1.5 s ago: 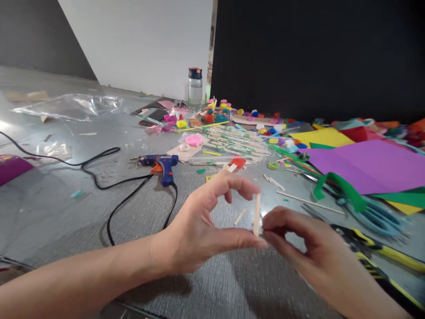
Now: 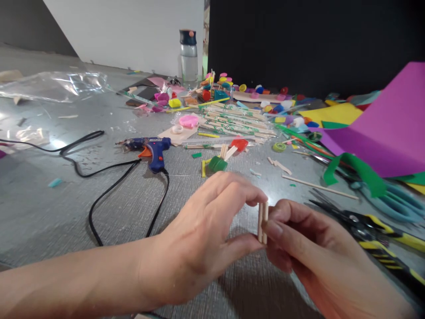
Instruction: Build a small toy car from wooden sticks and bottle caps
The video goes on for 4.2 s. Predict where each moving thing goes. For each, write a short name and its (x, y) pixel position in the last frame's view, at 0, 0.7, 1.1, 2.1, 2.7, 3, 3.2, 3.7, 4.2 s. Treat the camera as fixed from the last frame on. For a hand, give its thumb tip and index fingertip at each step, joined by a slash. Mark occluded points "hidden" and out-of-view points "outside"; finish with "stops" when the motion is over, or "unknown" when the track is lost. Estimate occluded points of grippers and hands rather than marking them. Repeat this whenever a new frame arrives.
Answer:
short wooden stick, base of the glued stick panel: (260, 222) (260, 223) (259, 223) (235, 218) (237, 221) (238, 222) (239, 225) (235, 219) (233, 219)
wooden axle with green and red bottle caps: (228, 155) (228, 155) (228, 155) (228, 155) (228, 155) (228, 155) (228, 155) (220, 159) (242, 165)
left hand: (265, 240)/(264, 206) (265, 240)/(268, 212) (264, 238)/(269, 211) (238, 243)/(236, 210) (248, 247)/(231, 209) (245, 243)/(230, 210) (253, 252)/(229, 210) (243, 241)/(238, 206) (243, 244)/(238, 205)
right hand: (263, 218)/(275, 240) (265, 217)/(276, 243) (267, 218)/(276, 241) (262, 210)/(265, 223) (207, 128)/(216, 136) (173, 126)/(190, 137) (222, 122)/(229, 136) (232, 156)/(231, 154) (257, 159)/(259, 160)

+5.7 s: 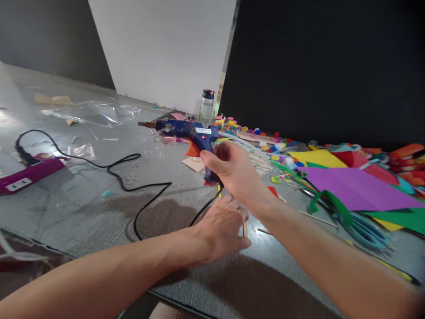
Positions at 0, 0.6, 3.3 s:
short wooden stick, base of the glued stick panel: hidden (296, 303) (258, 186)
blue hot glue gun: (196, 136) (264, 141) hidden
right hand: (195, 152)/(212, 159) (260, 156)/(258, 172) unknown

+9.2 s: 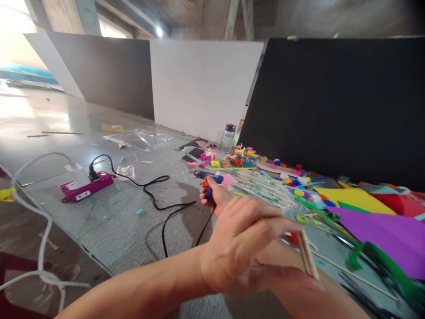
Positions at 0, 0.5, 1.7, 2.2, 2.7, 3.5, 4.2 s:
short wooden stick, base of the glued stick panel: (307, 254) (298, 238) (305, 278) (304, 278) (305, 278) (284, 284) (285, 285)
short wooden stick: (311, 253) (302, 239) (308, 279) (307, 279) (307, 279) hidden hidden
short wooden stick: hidden (303, 281) (318, 264) (316, 263) (314, 264) (296, 277) hidden
blue hot glue gun: (250, 203) (206, 185) stops
left hand: (327, 283)/(301, 230) (307, 260)/(299, 223) (316, 305)/(304, 264) (314, 300)/(305, 266) (315, 299)/(305, 267) (288, 303)/(286, 276) (285, 299)/(276, 275)

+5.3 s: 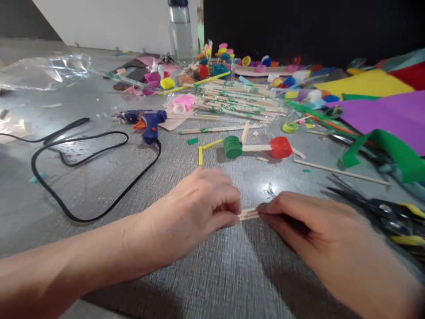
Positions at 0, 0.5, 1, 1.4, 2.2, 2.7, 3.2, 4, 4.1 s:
wooden axle with green and red bottle caps: (256, 147) (256, 147) (256, 147) (256, 147) (256, 147) (256, 147) (256, 147) (251, 172) (255, 182)
left hand: (238, 214)/(234, 222) (236, 214)/(234, 216) (236, 215)/(232, 220) (236, 216)/(235, 218) (226, 176)/(230, 177) (213, 155)/(213, 163) (210, 162)/(214, 141) (222, 175)/(226, 151) (227, 186)/(234, 166)
right hand: (272, 212)/(266, 228) (271, 211)/(268, 216) (267, 210)/(265, 222) (269, 208)/(268, 221) (296, 189)/(287, 195) (293, 180)/(286, 188) (307, 165)/(295, 150) (285, 177)/(275, 162) (289, 193)/(280, 174)

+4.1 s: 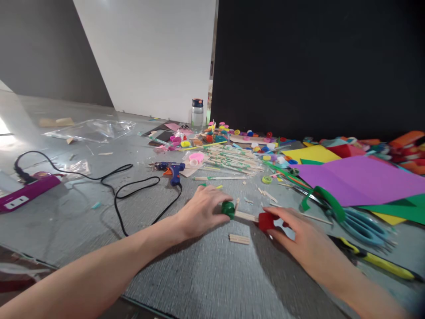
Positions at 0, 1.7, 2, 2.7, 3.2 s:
blue hot glue gun: (173, 169) (173, 169) (173, 169) (174, 159) (241, 149)
wooden axle with green and red bottle caps: (246, 216) (247, 229) stops
left hand: (229, 218)/(233, 205) (251, 262)/(233, 257) (252, 281)/(230, 280) (253, 279)/(232, 267) (236, 248)/(232, 248)

